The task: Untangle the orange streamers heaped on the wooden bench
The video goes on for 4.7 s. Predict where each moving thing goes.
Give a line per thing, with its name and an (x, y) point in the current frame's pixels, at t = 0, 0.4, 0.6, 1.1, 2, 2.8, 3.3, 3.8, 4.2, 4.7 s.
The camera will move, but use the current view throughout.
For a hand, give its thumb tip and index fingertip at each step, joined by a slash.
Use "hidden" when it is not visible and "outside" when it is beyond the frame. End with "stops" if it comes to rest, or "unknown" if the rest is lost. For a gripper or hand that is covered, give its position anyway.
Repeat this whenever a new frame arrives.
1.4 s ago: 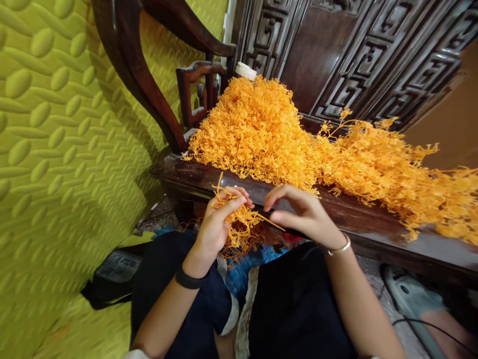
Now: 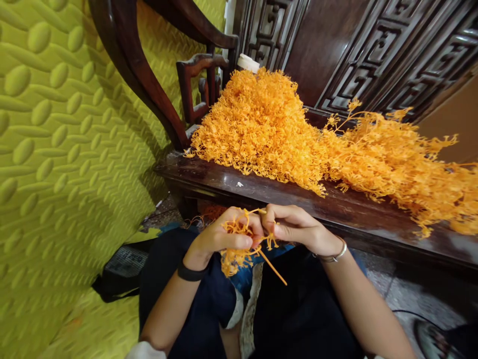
orange branching plastic sprig: (239, 249) (228, 244) (240, 242) (247, 224) (246, 221) (255, 225) (250, 244) (250, 253) (247, 239) (243, 216)
small orange plastic tuft: (271, 239) (288, 223) (305, 191) hidden hidden hidden hidden hidden hidden hidden
left hand: (256, 245)/(254, 251) (244, 241)/(233, 247) (255, 234)/(251, 240) (254, 209)/(256, 213) (251, 201)/(250, 200) (268, 231)/(268, 216) (272, 245)/(270, 240) (275, 253)/(270, 255) (266, 230)/(267, 236) (246, 200)/(251, 187)
right hand: (270, 230)/(278, 238) (284, 223)/(288, 229) (307, 185)/(307, 183) (307, 159)/(310, 137) (266, 232)/(257, 212) (276, 212)/(278, 222) (269, 249)/(282, 247) (276, 245)/(296, 248) (343, 173)/(338, 188) (305, 156)/(309, 139)

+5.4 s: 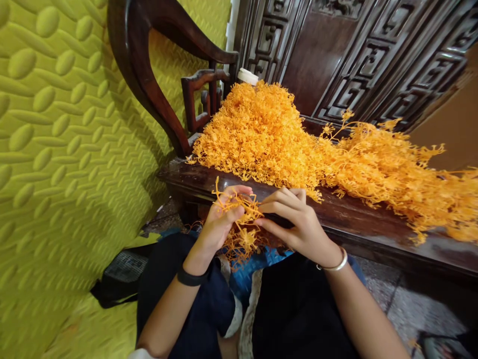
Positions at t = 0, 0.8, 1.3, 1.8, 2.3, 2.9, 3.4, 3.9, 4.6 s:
orange branching plastic sprig: (242, 223) (249, 226) (251, 246) (248, 238) (239, 267) (233, 237) (243, 231) (243, 231) (239, 249)
left hand: (245, 206)/(248, 190) (260, 214)/(253, 216) (276, 237)/(280, 231) (263, 212)/(259, 230) (263, 241)/(253, 274) (237, 199)/(243, 223) (244, 198)/(260, 201) (250, 201)/(261, 199) (257, 218)/(251, 236)
right hand: (258, 223)/(257, 218) (259, 223)/(256, 211) (275, 212)/(277, 218) (262, 226)/(266, 227) (275, 243)/(286, 251) (305, 178)/(312, 184) (304, 162)/(298, 144) (245, 226)/(252, 220) (259, 234)/(266, 241)

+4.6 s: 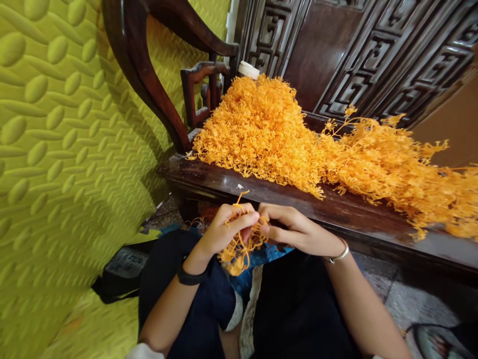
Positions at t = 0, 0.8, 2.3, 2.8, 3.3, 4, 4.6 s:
orange branching plastic sprig: (240, 245) (229, 260) (252, 231) (249, 227) (254, 224) (245, 232) (248, 239)
left hand: (259, 214)/(253, 232) (266, 253)/(249, 259) (249, 194)/(263, 199) (246, 192)/(257, 191) (272, 226)/(266, 204) (262, 214)/(263, 219) (284, 246)/(271, 203)
right hand: (261, 230)/(268, 237) (258, 242)/(274, 250) (306, 160)/(306, 139) (263, 251)/(273, 228) (271, 210)/(267, 209) (264, 224)/(258, 205) (261, 230)/(267, 222)

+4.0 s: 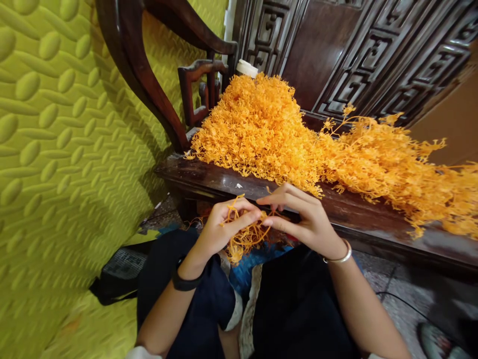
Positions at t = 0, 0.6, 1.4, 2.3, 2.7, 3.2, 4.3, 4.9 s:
orange branching plastic sprig: (245, 231) (248, 239) (239, 254) (219, 271) (225, 237) (247, 231) (248, 229) (253, 229)
small orange plastic tuft: hidden hidden (272, 221) (266, 261) (297, 186) hidden hidden hidden
left hand: (262, 213)/(262, 219) (284, 246)/(271, 203) (268, 232)/(269, 245) (238, 265)/(235, 279) (226, 207)/(226, 224) (243, 203)/(260, 190) (216, 198)/(220, 214) (267, 224)/(255, 222)
right hand: (264, 223)/(257, 205) (261, 230)/(267, 222) (267, 235)/(274, 230) (258, 247)/(267, 256) (300, 181)/(294, 189) (295, 169)/(297, 160) (266, 218)/(275, 219) (263, 216)/(248, 204)

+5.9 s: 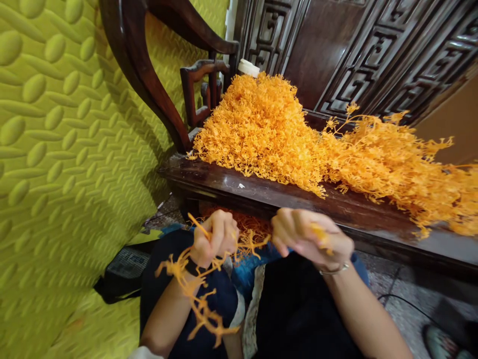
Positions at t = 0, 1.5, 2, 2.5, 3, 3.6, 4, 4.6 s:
orange branching plastic sprig: (200, 274) (245, 235) (265, 198) (302, 224) (257, 235) (255, 228) (268, 230) (283, 210)
left hand: (216, 258)/(217, 256) (232, 221)/(234, 214) (248, 205)/(253, 184) (240, 205)/(246, 190) (230, 198)/(208, 164) (225, 191)/(194, 161) (241, 201)/(222, 168) (227, 189)/(246, 191)
right hand: (316, 237)/(313, 248) (260, 217)/(258, 215) (288, 197)/(280, 205) (320, 194)/(308, 192) (288, 206)/(285, 203) (287, 190)/(284, 182) (290, 192)/(288, 186) (310, 180)/(312, 176)

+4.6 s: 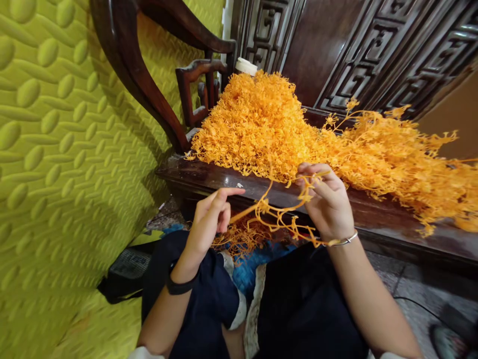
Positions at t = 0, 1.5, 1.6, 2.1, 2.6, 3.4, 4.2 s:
orange branching plastic sprig: (280, 209) (211, 233) (212, 258) (229, 270) (214, 276) (185, 241) (232, 224)
small orange plastic tuft: hidden hidden hidden hidden (260, 233) (300, 181) hidden
left hand: (223, 189)/(243, 190) (208, 187)/(209, 207) (214, 183)/(223, 205) (258, 233)/(260, 215) (253, 256)/(255, 264) (213, 202)/(210, 215) (220, 186)/(225, 177)
right hand: (308, 179)/(310, 174) (246, 230)/(239, 212) (248, 228)/(242, 217) (257, 221)/(254, 221) (262, 232)/(262, 240) (300, 185)/(300, 180) (293, 184)/(285, 178)

